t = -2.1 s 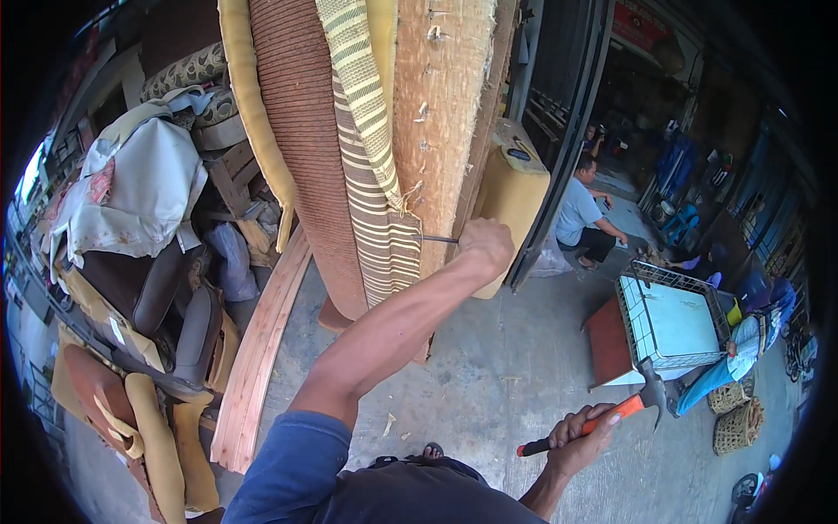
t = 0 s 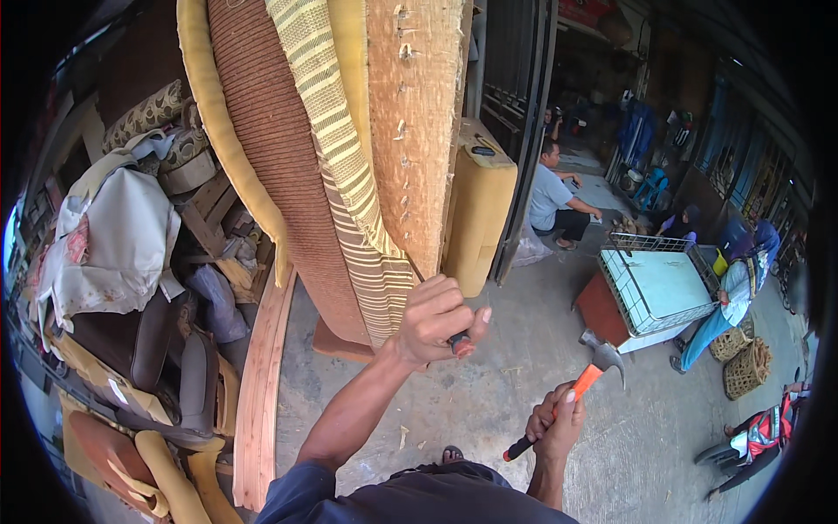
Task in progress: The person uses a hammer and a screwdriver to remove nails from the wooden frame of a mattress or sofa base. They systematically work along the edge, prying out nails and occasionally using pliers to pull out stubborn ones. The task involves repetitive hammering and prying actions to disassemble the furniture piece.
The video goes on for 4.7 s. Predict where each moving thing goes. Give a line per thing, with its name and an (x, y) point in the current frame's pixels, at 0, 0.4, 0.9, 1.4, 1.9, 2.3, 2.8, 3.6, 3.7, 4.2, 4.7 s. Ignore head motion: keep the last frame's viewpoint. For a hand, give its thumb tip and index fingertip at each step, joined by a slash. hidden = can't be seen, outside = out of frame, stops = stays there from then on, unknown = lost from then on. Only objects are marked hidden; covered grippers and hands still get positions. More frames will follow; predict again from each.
claw hammer with orange and black handle: (585, 381) (575, 376) (552, 459) (535, 365) (591, 392) (580, 384) (480, 249) (454, 161) (489, 168) (474, 168) (477, 167)
screwdriver with black and red handle: (437, 310) (438, 309) (442, 301) (466, 297) (450, 261) (399, 271) (320, 285) (328, 278) (343, 285) (341, 311) (335, 302)
left hand: (481, 312)/(451, 330) (479, 306)/(450, 326) (487, 297)/(453, 317) (490, 281)/(471, 295) (479, 259)/(469, 258) (396, 260)/(395, 223) (380, 274)/(380, 265) (392, 273)/(391, 269) (408, 283)/(405, 276) (405, 285)/(400, 278) (406, 287)/(400, 284)
right hand: (569, 391)/(553, 401) (563, 386)/(547, 396) (514, 424)/(512, 418) (526, 368)/(522, 363) (582, 393)/(564, 403) (571, 387)/(551, 396) (460, 260)/(473, 255) (407, 170)/(437, 193) (425, 175)/(463, 208) stops

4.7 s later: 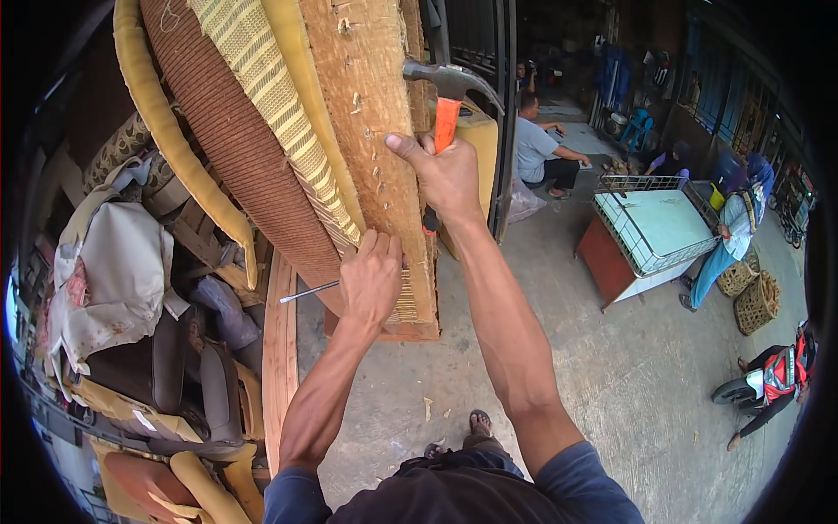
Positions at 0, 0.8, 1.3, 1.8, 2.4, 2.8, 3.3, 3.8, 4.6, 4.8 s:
claw hammer with orange and black handle: (445, 124) (480, 363) (538, 331) (485, 355) (528, 347) (499, 279) (469, 231) (484, 266) hidden hidden
screwdriver with black and red handle: (330, 284) (408, 294) (485, 312) (375, 276) (470, 317) hidden hidden hidden hidden hidden
pincer pliers with cream handles: hidden hidden hidden hidden (463, 105) (463, 105) (463, 105) (463, 103) (483, 131) (511, 210)
left hand: (397, 256)/(390, 255) (430, 294)/(441, 266) (484, 295)/(488, 273) (377, 262)/(366, 229) (478, 310)/(478, 298) (501, 265)/(502, 268) (481, 227)/(481, 234) (494, 262)/(485, 272) (486, 236)/(477, 243) (488, 252)/(480, 258)
right hand: (390, 140)/(433, 169) (465, 364)/(474, 380) (524, 335)/(530, 349) (481, 363)/(488, 367) (521, 356)/(525, 360) (502, 294)/(505, 273) (515, 192)/(513, 191) (468, 109)/(469, 108) (483, 133)/(481, 133) (504, 208)/(500, 214)

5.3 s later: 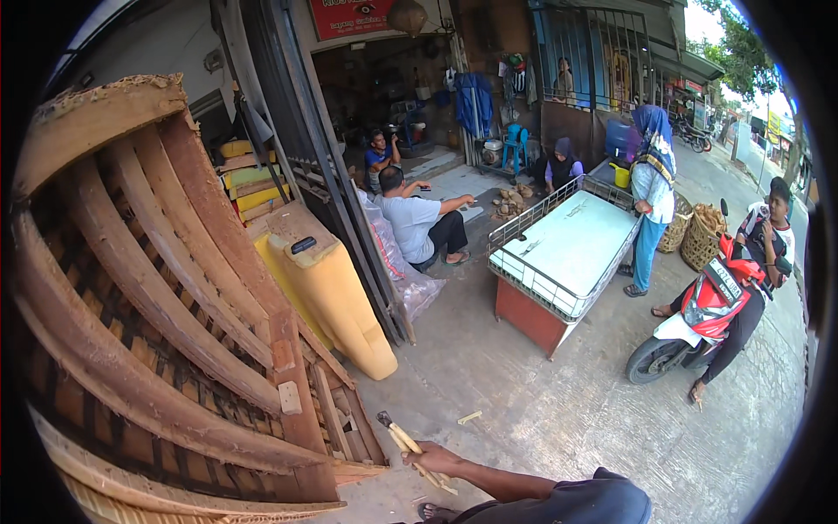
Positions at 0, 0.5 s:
pincer pliers with cream handles: (411, 448) (420, 519)
left hand: (405, 498)/(406, 498) outside
right hand: (402, 456)/(406, 461) outside

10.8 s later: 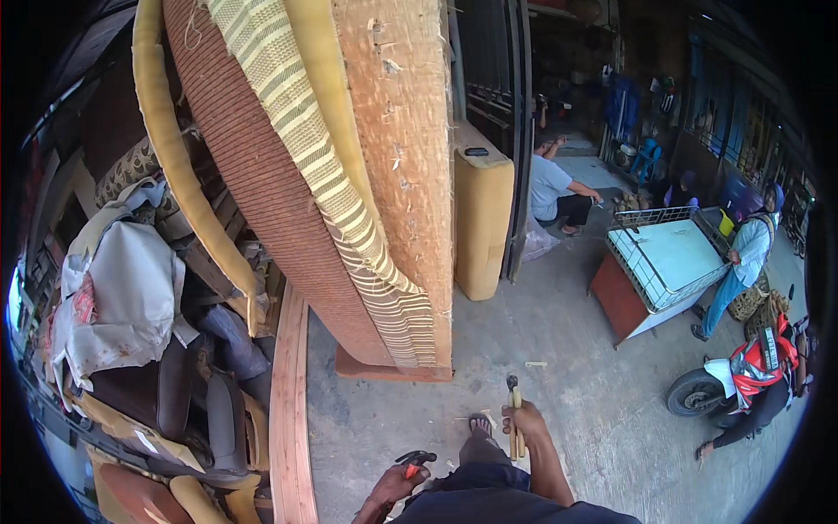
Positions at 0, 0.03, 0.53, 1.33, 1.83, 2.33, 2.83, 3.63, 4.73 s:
claw hammer with orange and black handle: (410, 470) (413, 465) (419, 461) (429, 453) (459, 431) (467, 430) (456, 414) (498, 431) (529, 387)
screwdriver with black and red handle: hidden hidden hidden (440, 453) (471, 427) (477, 423) (476, 399) (471, 330) (467, 313)
pincer pliers with cream handles: (516, 413) (515, 400) (427, 325) (466, 354) (450, 359) (428, 351) hidden hidden hidden
left hand: (428, 476)/(430, 465) (429, 469)/(430, 458) (449, 430)/(445, 429) (444, 449)/(438, 455) (472, 429)/(464, 424) (481, 423)/(473, 427) (465, 416)/(452, 403) (520, 369)/(539, 351) (540, 337)/(519, 347)
right hand: (504, 413)/(505, 411) (504, 402)/(503, 399) (435, 332)/(401, 317) (473, 358)/(463, 337) (460, 372)/(447, 354) (466, 368)/(461, 368) (466, 397)/(445, 403) (494, 401)/(498, 403) (517, 388)/(518, 375)

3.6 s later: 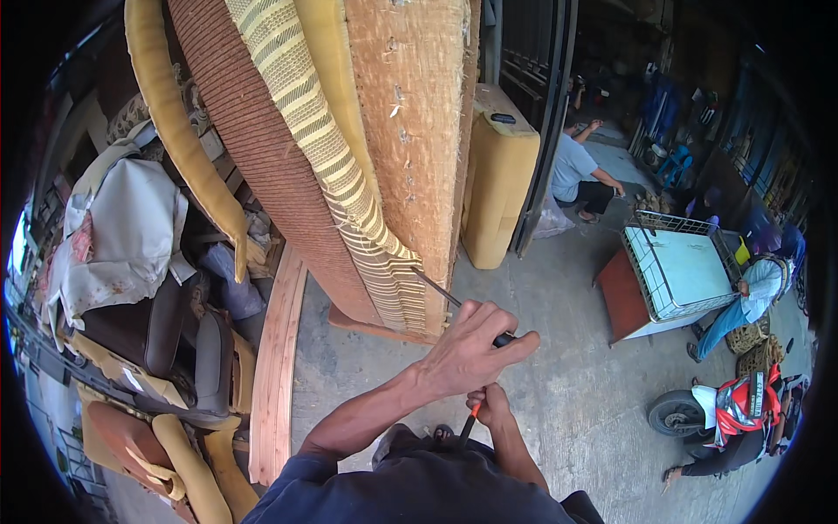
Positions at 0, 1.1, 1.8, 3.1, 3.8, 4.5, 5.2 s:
claw hammer with orange and black handle: (475, 410) (514, 371) (566, 443) (548, 402) (534, 393) (592, 367) (610, 394)
screwdriver with black and red handle: (460, 305) (457, 287) (466, 295) (454, 311) (456, 306) (474, 268) (480, 285)
left hand: (506, 356)/(529, 342) (532, 328)/(507, 334) (514, 301)/(491, 312) (499, 329)/(470, 340) (491, 337)/(485, 332) (530, 282)/(517, 278) (542, 295)/(530, 302)
right hand: (476, 378)/(480, 381) (501, 371)/(505, 356) (535, 424)/(540, 409) (532, 419)/(531, 387) (502, 408)/(520, 397) (588, 367)/(575, 360) (611, 391)/(596, 386)

